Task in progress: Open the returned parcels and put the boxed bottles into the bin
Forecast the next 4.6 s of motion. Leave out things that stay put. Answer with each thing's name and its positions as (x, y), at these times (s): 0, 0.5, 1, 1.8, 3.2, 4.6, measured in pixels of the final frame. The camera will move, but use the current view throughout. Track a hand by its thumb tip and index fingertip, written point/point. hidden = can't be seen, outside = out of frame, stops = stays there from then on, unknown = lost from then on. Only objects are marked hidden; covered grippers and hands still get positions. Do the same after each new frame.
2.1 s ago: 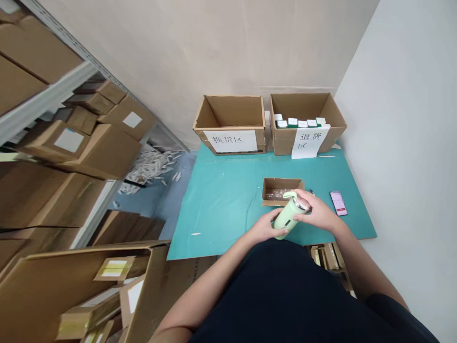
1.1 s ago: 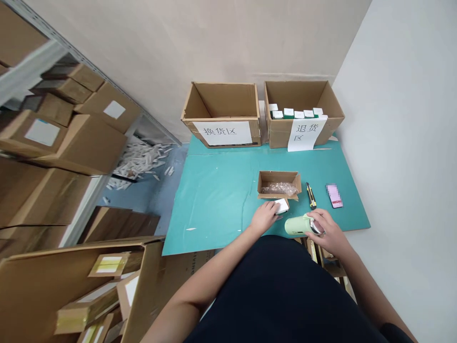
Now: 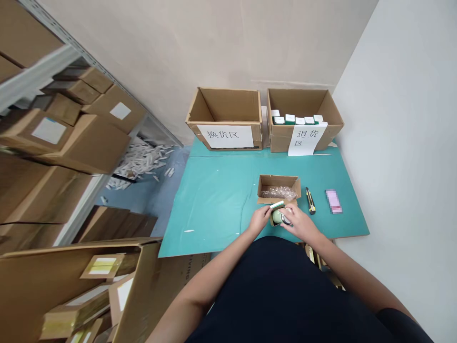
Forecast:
left hand: (272, 208)/(274, 212) (271, 207)/(272, 212) (270, 206)/(270, 212) (272, 205)/(271, 210) (274, 228)/(276, 223) (278, 228)/(273, 211)
right hand: (283, 223)/(277, 211) (278, 225)/(273, 213) (277, 225)/(270, 214) (280, 220)/(277, 211) (284, 222)/(281, 222) unknown

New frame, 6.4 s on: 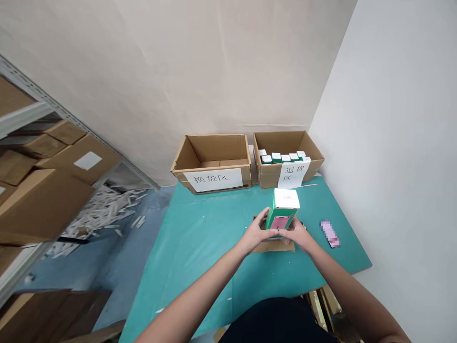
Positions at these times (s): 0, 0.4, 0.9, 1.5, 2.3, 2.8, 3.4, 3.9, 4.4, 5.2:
green and white product box: (283, 210) (282, 157) (277, 133) (270, 143) (271, 149) stops
small open carton with bubble wrap: (274, 242) (274, 242) (274, 242) (274, 242) (274, 242) (274, 242) (274, 241) (279, 289) outside (347, 330)
right hand: (279, 231)/(278, 212) (282, 172)/(281, 158) (275, 146)/(276, 138) (270, 150)/(269, 144) (282, 142)/(279, 138) (301, 221)/(297, 220) (293, 232)/(291, 227) (316, 308)/(313, 297) outside outside

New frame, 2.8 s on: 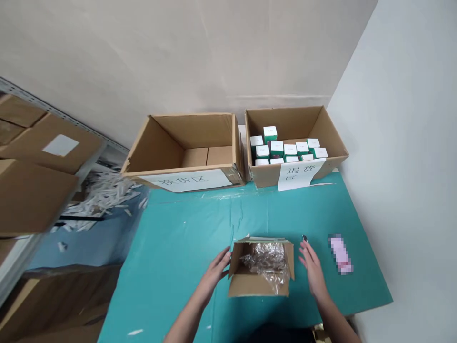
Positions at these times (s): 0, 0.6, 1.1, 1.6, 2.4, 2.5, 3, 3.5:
small open carton with bubble wrap: (261, 266) (268, 260) (269, 322) outside outside stops
left hand: (231, 251)/(232, 247) (243, 265)/(245, 262) (245, 337)/(247, 323) outside outside outside outside outside
right hand: (306, 249)/(301, 239) (292, 269)/(291, 250) outside outside outside outside outside outside

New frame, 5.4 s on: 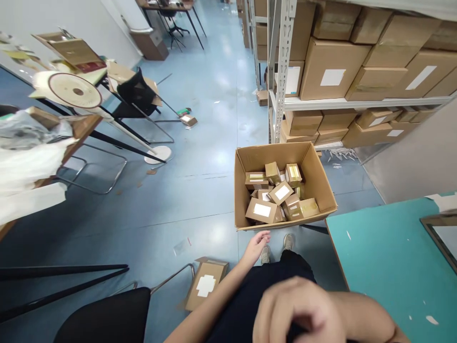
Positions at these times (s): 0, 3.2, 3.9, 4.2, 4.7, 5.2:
taped brown parcel with long white label: (261, 211) (298, 206) (366, 244) (385, 243) (383, 232) (381, 231)
left hand: (269, 237)/(270, 233) (283, 202)/(280, 194) (353, 229)/(349, 221) (369, 223)/(364, 225) (375, 234)/(367, 233) (372, 243)/(366, 241)

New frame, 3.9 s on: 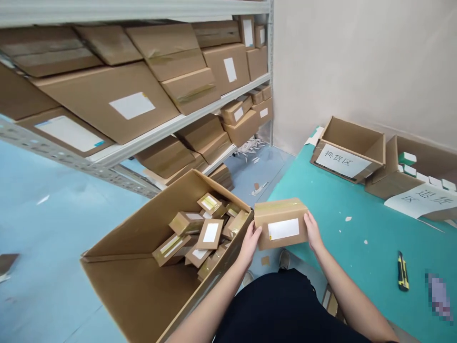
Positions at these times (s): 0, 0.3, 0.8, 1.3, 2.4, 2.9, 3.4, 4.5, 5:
taped brown parcel with long white label: (281, 223) (296, 205) (296, 194) (296, 193) (299, 195) stops
brown parcel with large white label: (210, 233) (210, 233) (210, 233) (210, 233) (210, 233) (210, 233) (212, 236) (194, 245) (244, 248)
left hand: (260, 226)/(259, 218) (273, 204)/(275, 206) (288, 205)/(285, 207) (292, 211)/(290, 212) (189, 263)/(194, 261) (187, 256)/(192, 258) (205, 249)/(205, 251) (172, 263)/(166, 261) (217, 262)/(218, 246)
right hand: (305, 214)/(303, 208) (317, 194)/(312, 195) (312, 182)/(309, 182) (309, 179)/(308, 181) (215, 234)/(217, 230) (207, 226)/(210, 226) (218, 222)/(222, 220) (215, 234)/(216, 227) (267, 253)/(270, 242)

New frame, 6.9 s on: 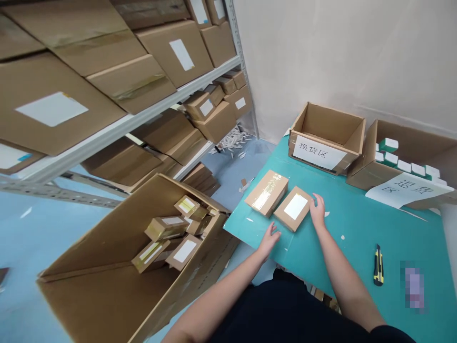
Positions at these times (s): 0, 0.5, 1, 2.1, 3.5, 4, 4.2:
taped brown parcel with square white label: (210, 226) (210, 226) (210, 226) (208, 232) (201, 240) (154, 254) (147, 254)
left hand: (281, 231)/(275, 221) (216, 257)/(218, 245) (160, 297)/(161, 287) (191, 243)/(193, 242) unknown
right hand: (312, 200)/(311, 194) (247, 236)/(247, 228) (181, 266)/(186, 259) (211, 217)/(215, 214) (200, 227)/(207, 227) (170, 247)/(179, 238) (167, 251)/(176, 241)

